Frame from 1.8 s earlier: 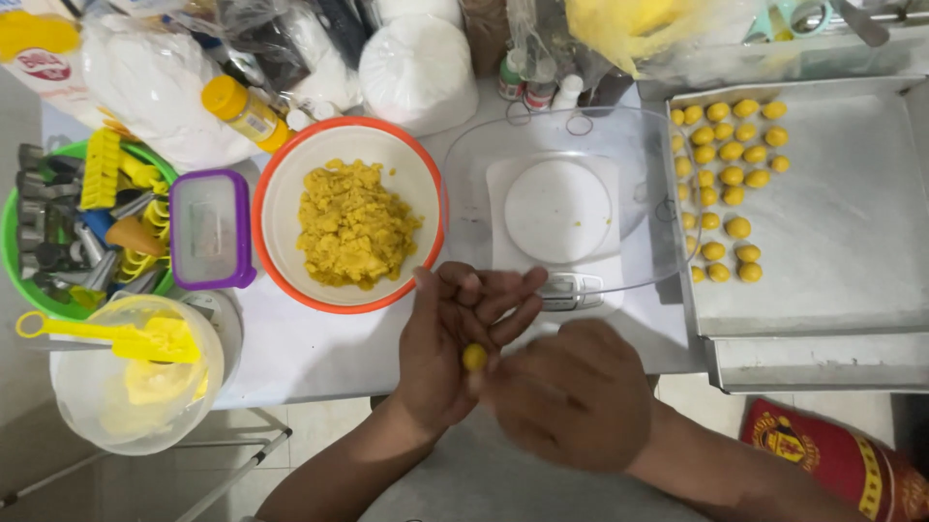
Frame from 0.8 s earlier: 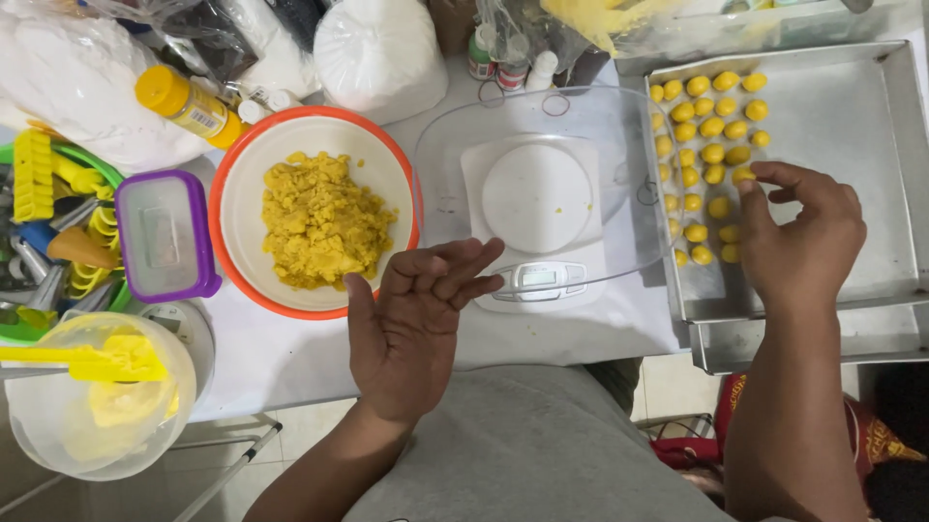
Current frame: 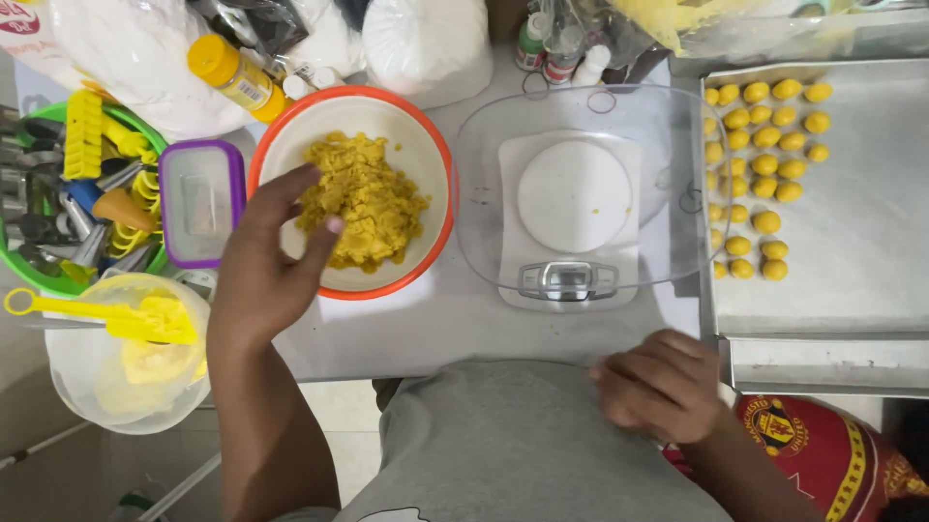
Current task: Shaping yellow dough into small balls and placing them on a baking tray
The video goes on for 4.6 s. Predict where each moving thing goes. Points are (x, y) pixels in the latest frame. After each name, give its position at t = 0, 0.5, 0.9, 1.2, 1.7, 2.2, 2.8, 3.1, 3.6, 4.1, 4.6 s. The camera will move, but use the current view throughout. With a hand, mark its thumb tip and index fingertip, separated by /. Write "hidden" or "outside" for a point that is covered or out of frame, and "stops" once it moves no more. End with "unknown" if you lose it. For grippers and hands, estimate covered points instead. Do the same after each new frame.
yellow dough lump: hidden hidden (400, 275) (527, 338) (526, 352) (517, 349) (524, 337) (526, 334) (530, 334) (505, 319) (511, 320)
small yellow dough piece: hidden hidden hidden hidden hidden hidden hidden (567, 342) (578, 346) (588, 350) hidden
left hand: (335, 220)/(317, 172) (340, 233)/(339, 208) (406, 288)/(403, 249) (533, 358)/(530, 326) (536, 381)/(546, 341) (535, 378)/(537, 337) (542, 362)/(533, 332) (542, 358)/(533, 327) (547, 355)/(537, 329) (520, 342)/(514, 307) (526, 343)/(519, 308)
right hand: (599, 372)/(598, 376) (595, 339)/(580, 336) (602, 360)/(590, 361) (531, 377)/(549, 361) (535, 369)/(547, 365) (545, 368)/(534, 350) (548, 347)/(544, 335) (562, 347)/(555, 330) (580, 348)/(559, 348) (564, 363)/(564, 351) (577, 365)/(564, 349)

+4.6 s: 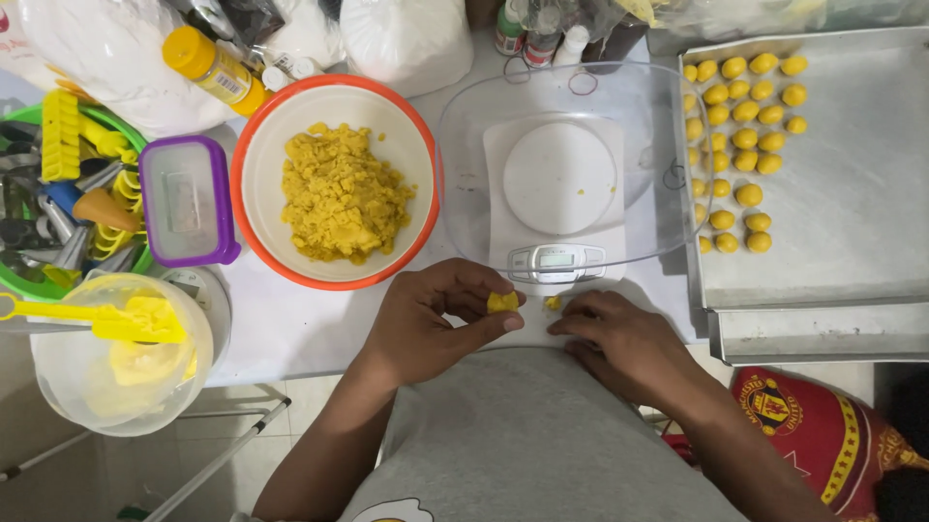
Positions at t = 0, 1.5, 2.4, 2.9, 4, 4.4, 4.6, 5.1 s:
yellow dough lump: (502, 302) (517, 316) (533, 328) (533, 330) (516, 320) (441, 266) stops
small yellow dough piece: hidden (565, 337) hidden hidden (549, 343) (552, 328) (519, 329) (526, 348)
left hand: (517, 324)/(510, 289) (529, 340)/(524, 307) (546, 349)/(546, 318) (543, 351)/(548, 313) (521, 336)/(518, 303) (456, 285)/(441, 255) stops
right hand: (571, 348)/(557, 333) (559, 309)/(539, 316) (556, 320)/(535, 351) (552, 315)/(535, 347) (552, 331)/(540, 350) (554, 341)/(534, 337) (523, 337)/(499, 326) (530, 323)/(509, 361)

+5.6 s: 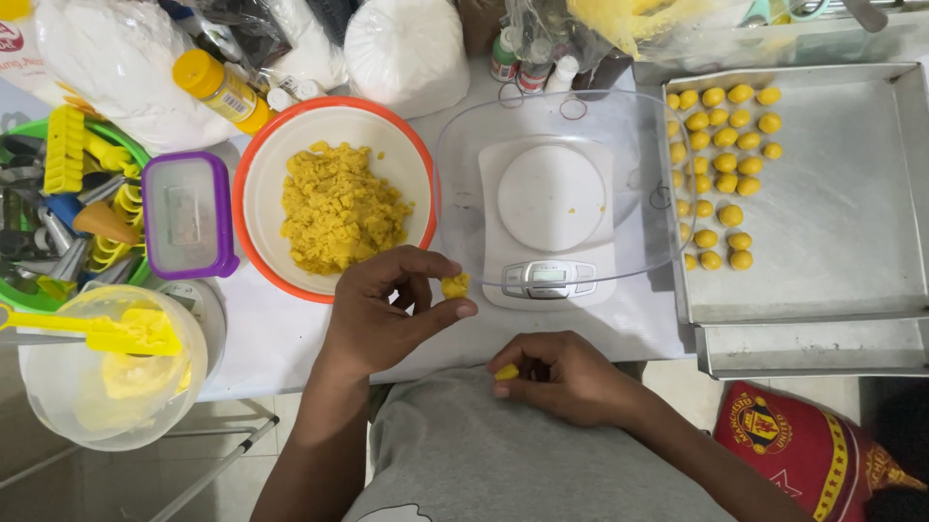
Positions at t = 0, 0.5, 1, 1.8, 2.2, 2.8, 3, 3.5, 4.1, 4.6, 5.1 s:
yellow dough lump: (454, 286) (416, 264) (421, 268) (397, 251) (413, 257) (433, 329) (441, 346) (443, 321) hidden hidden hidden
small yellow dough piece: (507, 373) (511, 359) (512, 352) (513, 343) (520, 355) (505, 354) (505, 362) (529, 379) (450, 337) (478, 355) hidden
left hand: (468, 303)/(454, 272) (432, 278)/(413, 249) (437, 283)/(421, 254) (401, 257)/(399, 233) (407, 256)/(420, 237) (431, 339)/(441, 309) (434, 346)/(443, 337) (470, 371)/(473, 354) (332, 273)/(424, 229) (408, 263)/(485, 290) (306, 271)/(388, 201)
right hand: (500, 390)/(492, 377) (499, 370)/(491, 363) (502, 351)/(487, 347) (503, 348)/(495, 348) (508, 363)/(514, 373) (505, 369)/(484, 351) (502, 380)/(493, 363) (528, 385)/(508, 366) (466, 404)/(440, 338) outside (450, 399)/(422, 349)

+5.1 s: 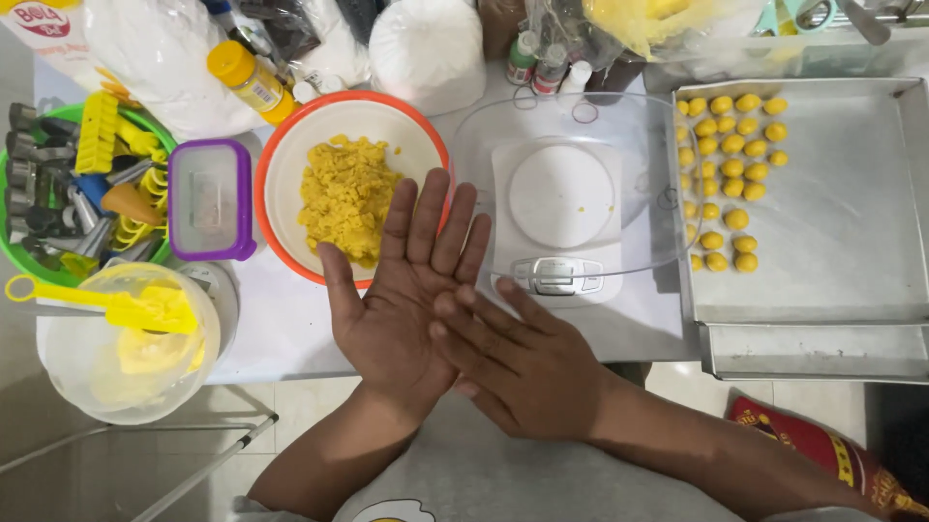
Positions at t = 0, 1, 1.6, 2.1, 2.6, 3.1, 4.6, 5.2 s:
small yellow dough piece: hidden hidden hidden hidden (469, 314) hidden hidden (439, 309)
left hand: (326, 247)/(408, 183) (317, 258)/(437, 177) (427, 256)/(526, 221) (408, 249)/(497, 239) (412, 247)/(499, 241) (422, 244)/(512, 236) (373, 255)/(465, 203) (316, 264)/(410, 187)
right hand: (458, 380)/(434, 329) (473, 370)/(463, 295) (447, 417)/(419, 362) (461, 415)/(426, 360) (466, 430)/(426, 387) (470, 428)/(427, 389) (467, 364)/(452, 300) (471, 397)/(445, 324)

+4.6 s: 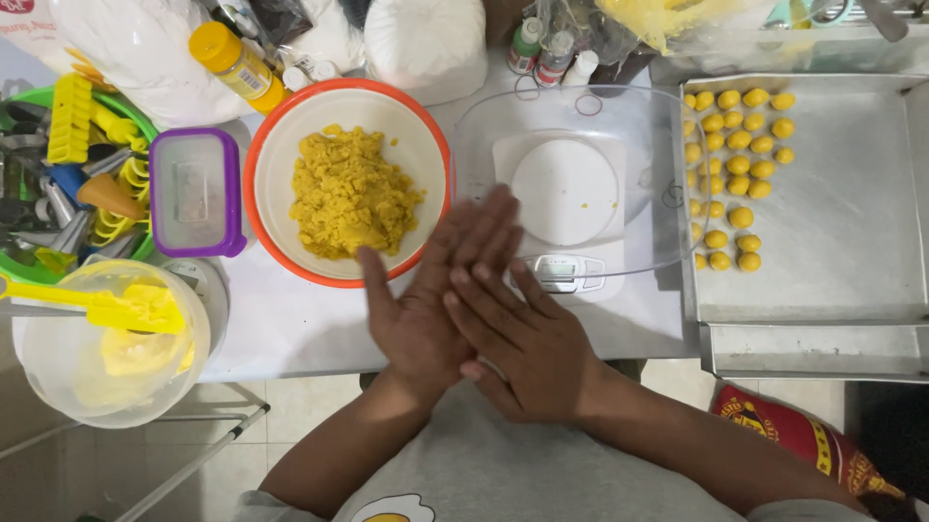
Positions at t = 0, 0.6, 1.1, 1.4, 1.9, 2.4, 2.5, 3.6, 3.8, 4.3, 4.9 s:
small yellow dough piece: hidden (438, 308) (444, 305) hidden hidden hidden hidden (445, 312) (434, 331) (441, 329) (447, 319)
left hand: (369, 252)/(466, 198) (309, 262)/(408, 181) (312, 266)/(418, 189) (367, 267)/(483, 214) (372, 269)/(493, 226) (382, 260)/(503, 224) (333, 248)/(448, 190) (309, 245)/(415, 190) (318, 248)/(420, 200) (320, 259)/(433, 211) (348, 266)/(468, 225)
right hand: (465, 362)/(450, 297) (470, 398)/(443, 323) (472, 376)/(453, 307) (462, 396)/(437, 328) (461, 392)/(437, 331) (462, 381)/(442, 321) (453, 408)/(429, 345) (467, 381)/(449, 319) (463, 415)/(432, 355) (468, 404)/(440, 348) (473, 358)/(456, 306)

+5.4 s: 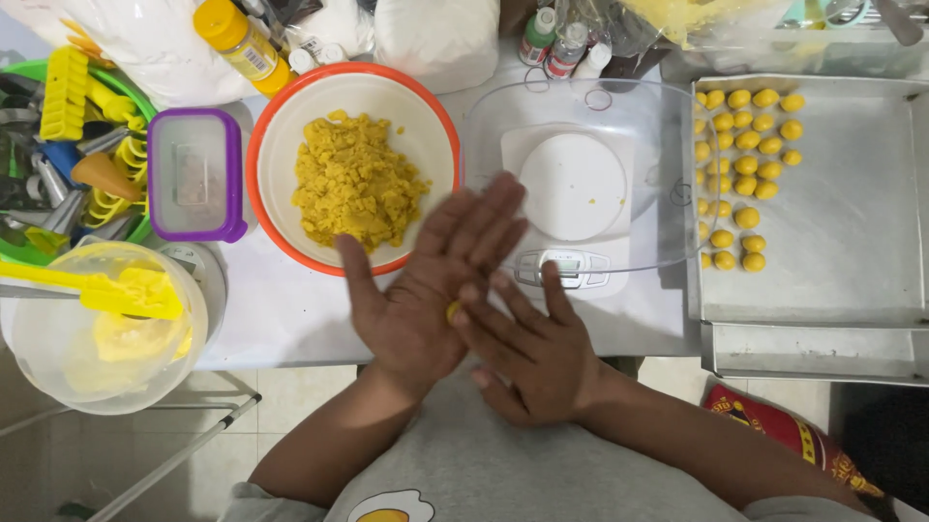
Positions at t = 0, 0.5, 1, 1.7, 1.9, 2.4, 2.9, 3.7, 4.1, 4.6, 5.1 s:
small yellow dough piece: (453, 310) (444, 328) (435, 311) (429, 322) (441, 303) hidden hidden hidden hidden hidden (441, 303)
left hand: (341, 242)/(467, 190) (353, 226)/(468, 178) (323, 228)/(431, 170) (338, 234)/(443, 185) (336, 240)/(444, 192) (390, 242)/(507, 217) (396, 240)/(510, 224) (365, 233)/(480, 194) (399, 237)/(511, 219) (381, 235)/(490, 205) (334, 229)/(431, 183)
right hand: (478, 367)/(457, 316) (473, 397)/(434, 366) (460, 377)/(436, 335) (452, 400)/(419, 359) (462, 359)/(443, 305) (474, 364)/(456, 301) (475, 362)/(449, 305) (477, 355)/(455, 306) (466, 385)/(435, 350) (464, 396)/(431, 356) (457, 362)/(444, 304)

